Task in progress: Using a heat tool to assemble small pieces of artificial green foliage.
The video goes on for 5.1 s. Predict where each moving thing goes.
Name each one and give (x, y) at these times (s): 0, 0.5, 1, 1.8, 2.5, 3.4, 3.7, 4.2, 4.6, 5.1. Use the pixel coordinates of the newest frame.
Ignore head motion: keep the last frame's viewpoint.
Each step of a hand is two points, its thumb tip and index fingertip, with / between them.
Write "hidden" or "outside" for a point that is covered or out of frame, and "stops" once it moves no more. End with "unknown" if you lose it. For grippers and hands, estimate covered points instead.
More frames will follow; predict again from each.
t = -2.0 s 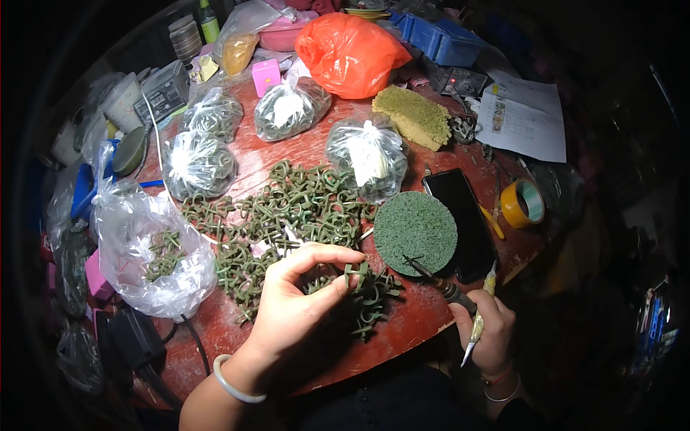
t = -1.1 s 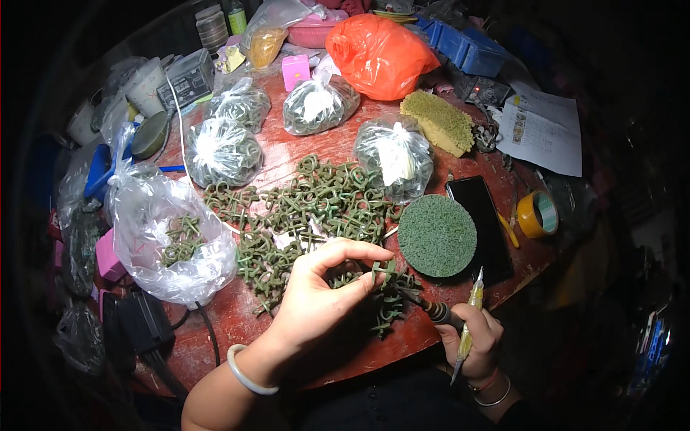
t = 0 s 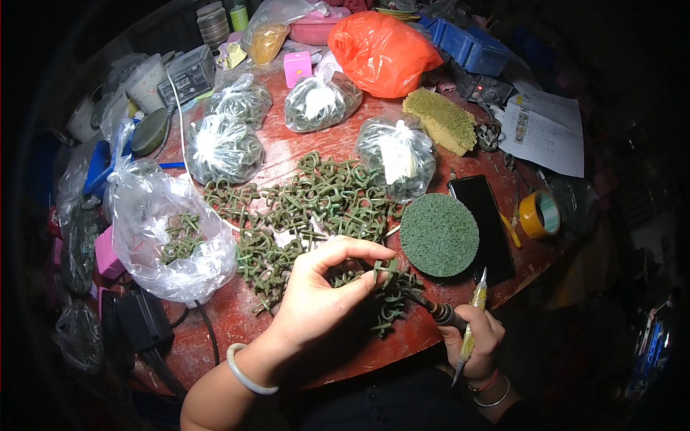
soldering iron: (440, 312) (438, 313) (439, 313) (457, 291) (466, 207) (422, 250) (379, 225) (389, 221) (402, 241) (525, 294)
yellow-wrapped carving tool: (472, 324) (471, 324) (471, 325) (486, 310) (491, 260) (470, 283) (437, 270) (445, 264) (453, 269) (486, 286)
small green cross-shaped piece: (386, 272) (386, 271) (386, 271) (391, 273) (447, 257) stops
small green cross-shaped piece: hidden hidden hidden hidden hidden hidden hidden (373, 252) (375, 260) (378, 269)
handful of small green pieces: (345, 277) (345, 277) (346, 277) (349, 279) hidden (327, 270) hidden hidden hidden (334, 296)
left hand: (381, 279)/(387, 257) (380, 279)/(386, 257) (380, 279)/(386, 257) (376, 280)/(386, 256) (342, 245)/(340, 234) (364, 262)/(357, 259) (353, 247)/(343, 240) (366, 266)/(356, 252) (347, 246)/(339, 247) (348, 271)/(365, 273)
right hand: (436, 324)/(455, 314) (436, 324)/(454, 314) (437, 324)/(455, 314) (443, 306)/(465, 296) (460, 242)/(471, 236) (426, 276)/(445, 265) (394, 267)/(411, 245) (397, 260)/(416, 242) (403, 265)/(423, 255) (477, 299)/(446, 269)

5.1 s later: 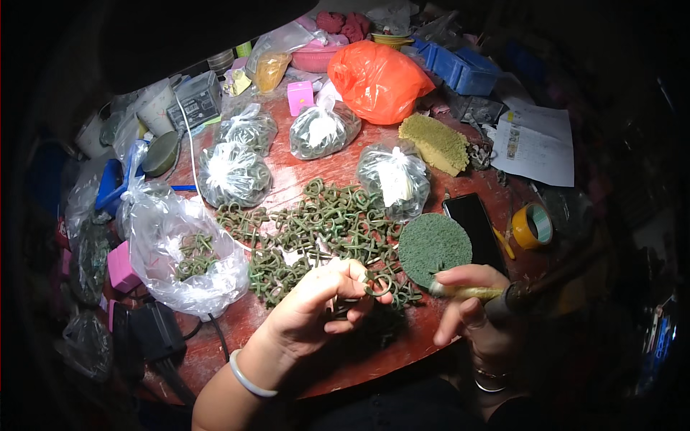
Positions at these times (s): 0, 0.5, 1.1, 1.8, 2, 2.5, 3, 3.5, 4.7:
soldering iron: (511, 298) (457, 320) (509, 286) (463, 319) (488, 298) (483, 320) (485, 318) (502, 295) (487, 314)
yellow-wrapped carving tool: (474, 293) (455, 300) (475, 283) (457, 305) (466, 289) (470, 304) (460, 311) (469, 298) (475, 299)
small green cross-shaped piece: (378, 283) (379, 296) (389, 289) (392, 293) (399, 298) (401, 304) (397, 298) (405, 304) (392, 284)
handful of small green pieces: (340, 308) (345, 313) (349, 309) (353, 305) (356, 305) (361, 307) (356, 303) (364, 305) hidden
left hand: (352, 285)/(367, 287) (357, 285)/(365, 301) (374, 289)/(371, 292) (383, 305)/(376, 294) (387, 309)/(382, 297) (391, 312)/(390, 305) (386, 307)/(386, 297) (389, 311)/(395, 297) (380, 293)/(392, 276)
right hand: (465, 304)/(439, 280) (414, 316)/(410, 299) (453, 290)/(454, 275) (418, 308)/(422, 293) (432, 297)/(438, 282) (435, 306)/(441, 293) (431, 320)/(430, 307) (443, 307)/(441, 296) (435, 293)/(446, 281)

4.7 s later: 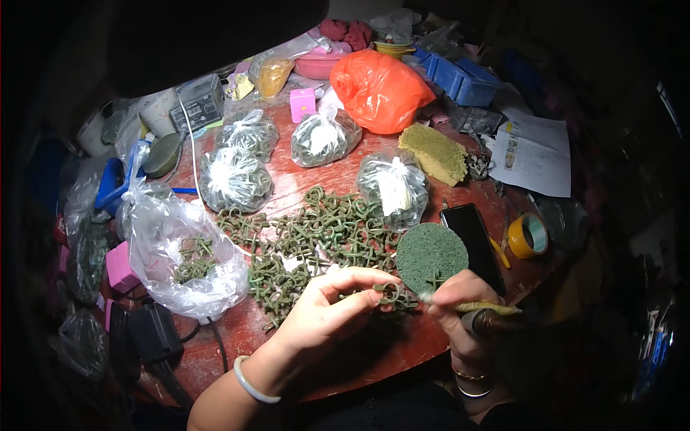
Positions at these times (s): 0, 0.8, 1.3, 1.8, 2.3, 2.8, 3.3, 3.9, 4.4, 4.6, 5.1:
soldering iron: (481, 321) (460, 311) (477, 329) (501, 309) (507, 283) (507, 279) (476, 311) (505, 295) (492, 317) (468, 332) (467, 337)
yellow-wrapped carving tool: (469, 307) (441, 299) (461, 310) (476, 295) (467, 286) (467, 280) (466, 295) (474, 292) (472, 304) (460, 316) (456, 318)
small green cross-shaped piece: (388, 292) (397, 318) (399, 304) (398, 302) (402, 319) (400, 306) (398, 308) (396, 305) (388, 301) (388, 297) (383, 298)
left hand: (376, 300)/(388, 284) (385, 315)/(403, 301) (386, 318)/(401, 292) (384, 312)/(403, 288) (393, 329)/(408, 311) (383, 308)/(400, 294) (384, 315)/(395, 302) (390, 327)/(396, 294) (386, 321)/(385, 290) (386, 316)/(380, 284) (385, 316)/(375, 288)
right hand: (430, 301)/(441, 289) (409, 313)/(416, 287) (425, 317)/(426, 296) (445, 294)/(445, 282) (435, 290)/(437, 281) (445, 280)/(444, 268) (425, 302)/(430, 286) (445, 298)/(449, 286) (434, 313)/(444, 298) (418, 318)/(429, 302) (412, 325)/(424, 309)

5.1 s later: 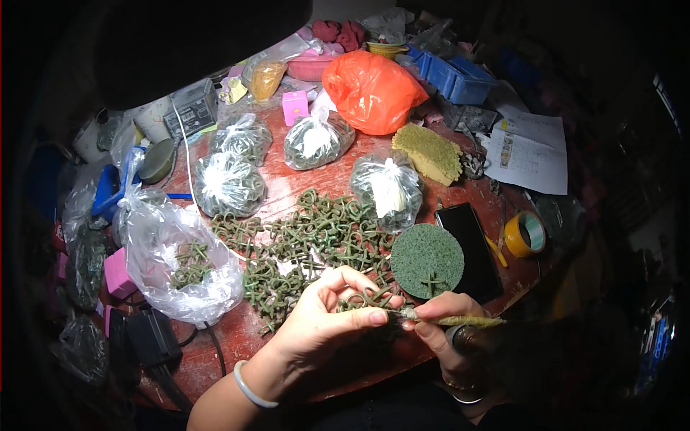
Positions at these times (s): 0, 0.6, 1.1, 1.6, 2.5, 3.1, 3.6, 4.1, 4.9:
soldering iron: (464, 338) (459, 337) (461, 323) (482, 310) (471, 311) (462, 319) (459, 245) (346, 192) (485, 301)
yellow-wrapped carving tool: (453, 320) (447, 319) (453, 308) (461, 292) (451, 300) (452, 303) (482, 260) (386, 200) (466, 290)
small green cross-shaped piece: (378, 301) (374, 300) (397, 304) (392, 301) (390, 305) hidden hidden hidden hidden
left hand: (381, 318)/(370, 291) (376, 315)/(368, 288) (382, 315)/(398, 298) (379, 312)/(391, 285) (371, 314)/(394, 287) (365, 298)/(384, 285) (310, 248)/(312, 249) (349, 273)/(350, 266) (369, 313)/(372, 296)
right hand: (408, 327)/(420, 311) (405, 329)/(414, 310) (415, 309)/(421, 294) (439, 292)/(445, 283) (423, 309)/(429, 293) (416, 307)/(424, 289) (428, 254)/(427, 240) (370, 217)/(365, 197) (430, 290)/(433, 276)

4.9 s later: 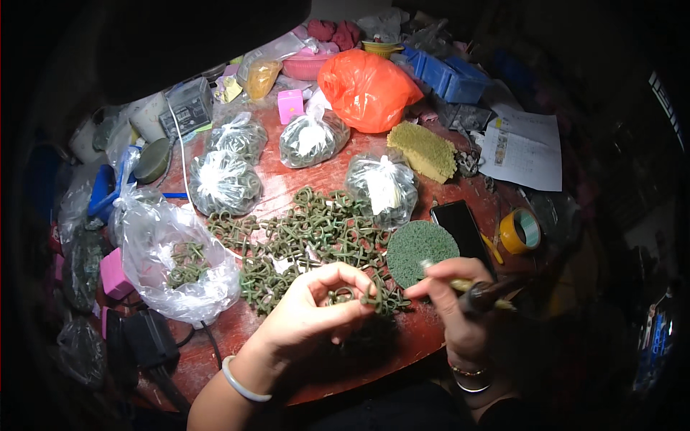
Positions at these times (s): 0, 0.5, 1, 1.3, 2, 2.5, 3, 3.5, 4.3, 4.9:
soldering iron: (482, 296) (448, 274) (411, 309) (516, 317) (470, 327) (450, 331) (465, 276) (467, 257) (474, 298) (437, 313)
yellow-wrapped carving tool: (464, 286) (480, 292) (447, 298) (478, 304) (461, 306) (451, 310) (443, 279) (439, 275) (452, 291) (466, 321)
small green cross-shaped piece: (427, 276) (427, 276) (399, 287) (382, 293) (382, 291) (380, 291) (385, 306) (388, 304) (383, 293) (377, 283)
left hand: (367, 310)/(369, 293) (359, 289)/(356, 295) (371, 318)/(372, 299) (369, 303)/(365, 293) (368, 301)/(362, 296) (367, 297)/(361, 289) (371, 306)/(378, 302) (372, 306)/(377, 305) (367, 299)/(364, 290) (367, 295)/(362, 288)
right hand: (427, 286)/(430, 272) (441, 282)/(450, 263) (402, 297)/(404, 276) (456, 307)/(439, 293) (417, 310)/(424, 293) (410, 310)/(415, 294) (415, 285)/(413, 281) (418, 280)/(416, 274) (419, 305)/(421, 292) (433, 328)/(450, 307)

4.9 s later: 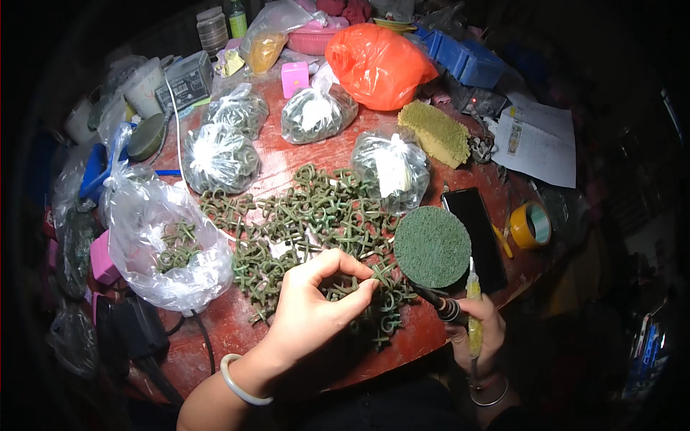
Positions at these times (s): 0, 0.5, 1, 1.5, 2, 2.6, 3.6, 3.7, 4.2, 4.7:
soldering iron: (444, 308) (435, 312) (434, 311) (463, 289) (462, 287) (449, 311) (437, 310) (437, 310) (440, 311) (442, 307)
yellow-wrapped carving tool: (474, 318) (468, 323) (468, 323) (497, 315) (495, 315) (481, 324) (469, 323) stops
right hand: (439, 324)/(458, 302) (438, 322)/(453, 309) (436, 323)/(451, 308) (472, 307)/(485, 297) (471, 305)/(485, 294) (451, 323)/(466, 309) unknown

